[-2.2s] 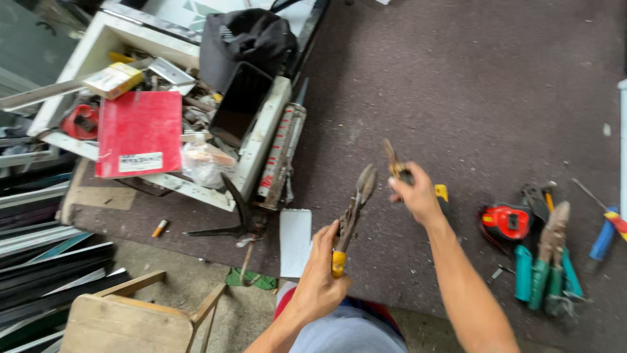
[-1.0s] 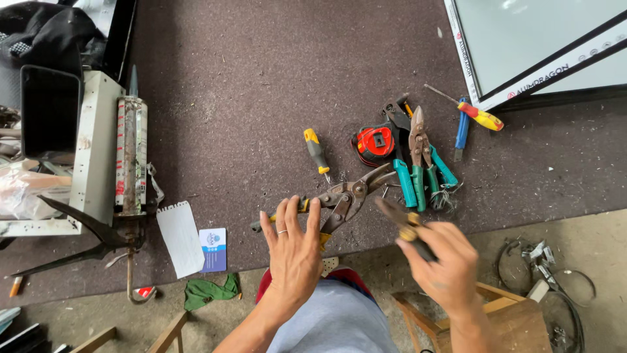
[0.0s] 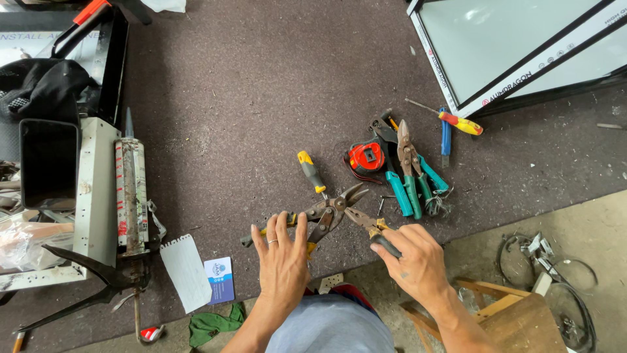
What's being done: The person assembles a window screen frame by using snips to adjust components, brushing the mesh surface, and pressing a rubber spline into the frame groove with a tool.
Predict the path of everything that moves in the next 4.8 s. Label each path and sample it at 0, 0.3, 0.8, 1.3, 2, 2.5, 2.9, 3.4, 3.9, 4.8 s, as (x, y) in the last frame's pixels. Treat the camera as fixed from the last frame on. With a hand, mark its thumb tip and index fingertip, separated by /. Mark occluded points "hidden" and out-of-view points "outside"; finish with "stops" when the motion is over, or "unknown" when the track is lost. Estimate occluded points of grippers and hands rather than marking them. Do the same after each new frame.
yellow-handled tin snips: (318, 216) (320, 214) (323, 214) (323, 212) (321, 215) (326, 215) (329, 212) (327, 210) (326, 202) (291, 183)
worn pliers with black and tan handles: (374, 228) (376, 226) (378, 225) (379, 228) (377, 237) (376, 244) (375, 244) (373, 253) (375, 234) (327, 175)
left hand: (301, 251)/(301, 215) (298, 254)/(303, 215) (295, 253)/(303, 214) (298, 248)/(307, 211) (299, 257)/(304, 210) (302, 257)/(311, 209) (302, 253)/(312, 207) (304, 246)/(311, 202) (304, 233)/(310, 196) (276, 215)/(279, 177)
right hand: (376, 247)/(386, 234) (376, 245)/(386, 232) (378, 244)/(389, 231) (378, 247)/(390, 234) (374, 250)/(386, 246) (372, 257)/(384, 256) (371, 256)/(384, 259) (369, 266)/(382, 267) (369, 250)/(380, 244) (325, 193)/(338, 183)

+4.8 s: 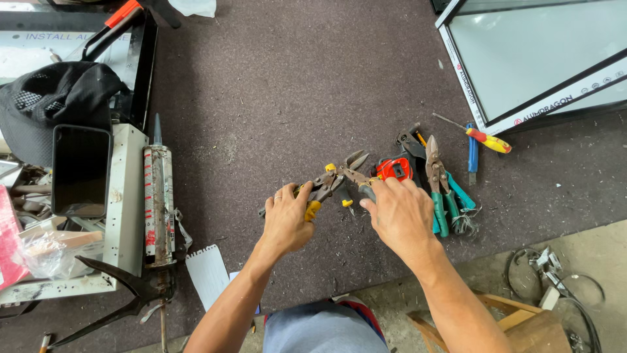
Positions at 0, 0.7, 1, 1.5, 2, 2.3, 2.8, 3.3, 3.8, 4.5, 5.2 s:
yellow-handled tin snips: (321, 188) (322, 187) (322, 188) (326, 203) (341, 219) (341, 221) (344, 230) (356, 245) (355, 246) (348, 237) (360, 240)
worn pliers with black and tan handles: (365, 183) (380, 221) (378, 223) (379, 220) (383, 203) (381, 205) (385, 213) (396, 221) (415, 213) (389, 239) (396, 226)
left hand: (305, 220)/(309, 182) (308, 224)/(310, 184) (309, 228)/(312, 185) (317, 243)/(328, 206) (320, 269)/(342, 234) (319, 272)/(342, 234) (322, 282)/(350, 242) (334, 295)/(358, 253) (333, 289)/(358, 253) (334, 273)/(356, 245) (336, 279)/(364, 248)
right hand: (363, 202)/(377, 193) (377, 233)/(384, 237) (374, 236)/(380, 240) (370, 231)/(380, 230) (376, 216)/(386, 213) (378, 219)/(387, 214) (390, 222)/(393, 220) (392, 225)/(419, 214) (417, 225)/(423, 209) (384, 243)/(394, 245) (403, 244)/(407, 234)

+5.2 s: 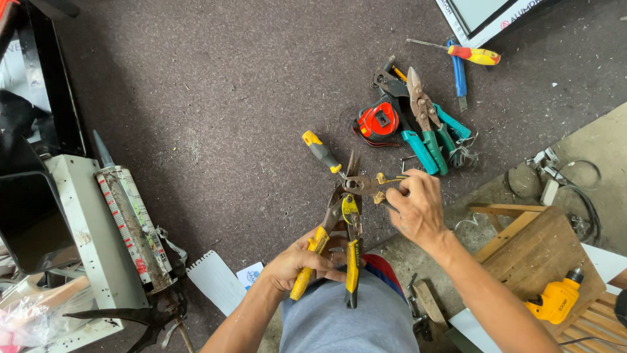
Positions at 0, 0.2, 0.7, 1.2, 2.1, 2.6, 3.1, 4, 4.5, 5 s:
yellow-handled tin snips: (343, 218) (341, 218) (341, 226) (341, 234) (322, 218) (323, 222) (327, 221) (330, 224) (336, 224) (323, 225)
worn pliers with black and tan handles: (377, 187) (377, 189) (375, 198) (375, 204) (350, 192) (351, 191) (353, 192) (357, 197) (364, 193) (345, 193)
left hand: (328, 268)/(349, 224) (325, 272)/(348, 227) (330, 280)/(350, 231) (319, 281)/(344, 240) (320, 267)/(330, 226) (319, 273)/(333, 230) (327, 278)/(331, 220) (334, 286)/(339, 222) (339, 284)/(345, 220) (330, 280)/(334, 223)
right hand: (388, 203)/(390, 195) (387, 205)/(390, 194) (388, 196)/(388, 184) (393, 201)/(392, 191) (356, 210)/(361, 199) (355, 210)/(363, 205) (361, 211)/(369, 209) (357, 216)/(363, 170) (379, 204)/(374, 178) (367, 202)/(360, 185)

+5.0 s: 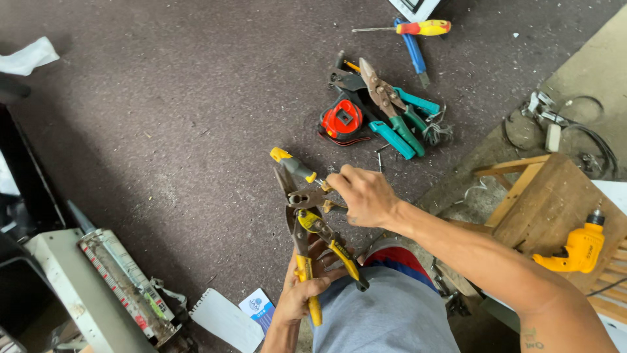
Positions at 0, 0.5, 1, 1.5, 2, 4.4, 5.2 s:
yellow-handled tin snips: (308, 233) (287, 250) (287, 221) (290, 228) (297, 220) (269, 187) (283, 333)
worn pliers with black and tan handles: (324, 196) (391, 162) (335, 238) (361, 218) (344, 224) hidden hidden
left hand: (324, 286)/(319, 228) (300, 306)/(304, 253) (318, 261)/(295, 221) (314, 263)/(308, 231) (308, 244)/(296, 222) (285, 215)/(269, 203) (273, 327)/(268, 325)
right hand: (348, 199)/(336, 184) (398, 175)/(393, 152) (331, 250)/(331, 237) (360, 230)/(346, 225) (344, 249)/(332, 235) unknown

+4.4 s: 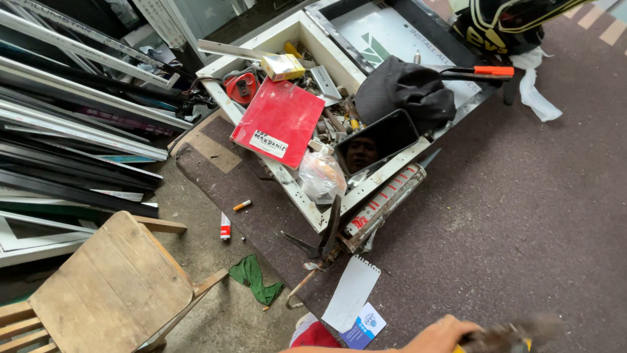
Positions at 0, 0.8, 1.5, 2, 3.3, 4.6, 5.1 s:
yellow-handled tin snips: (500, 336) (308, 313) (272, 298) (288, 280) outside outside outside
pliers with yellow and grey handles: hidden hidden (351, 115) (396, 111) outside outside outside
small yellow cardboard box: (282, 67) (278, 58) (301, 45) (301, 45) hidden hidden hidden
left hand: (466, 350)/(476, 331) (315, 304)/(311, 295) (282, 296)/(284, 291) (285, 289)/(297, 276) outside outside outside

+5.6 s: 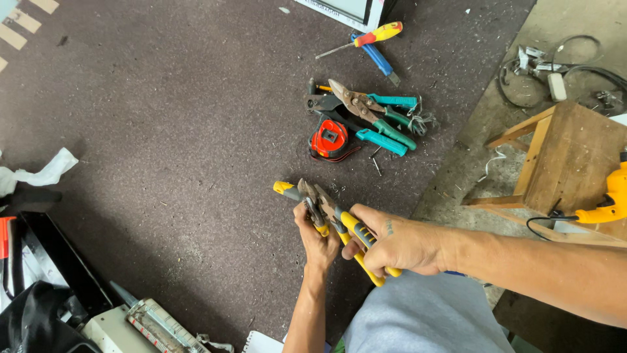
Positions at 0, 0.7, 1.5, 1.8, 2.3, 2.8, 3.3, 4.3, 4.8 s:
yellow-handled tin snips: (315, 210) (315, 205) (305, 210) (315, 218) (327, 223) (332, 239) (327, 245) (325, 243) (318, 249)
pliers with yellow and grey handles: (343, 222) (343, 211) (353, 172) (340, 173) (349, 171) (355, 178) (350, 185) (343, 180) (338, 187)
left hand: (330, 213)/(309, 201) (328, 213)/(310, 195) (336, 250)/(325, 213) (342, 262)/(335, 217) (353, 274)/(345, 225) (354, 294)/(351, 244) (349, 303)/(347, 250) (352, 295)/(344, 246) (340, 306)/(339, 254)
right hand: (372, 266)/(347, 237) (368, 252)/(355, 230) (356, 192)/(362, 183) (361, 185)/(350, 175) (369, 170)/(359, 168) (383, 171)/(358, 174) (365, 174)/(357, 169) (378, 165)/(342, 144) (372, 159)/(335, 147)

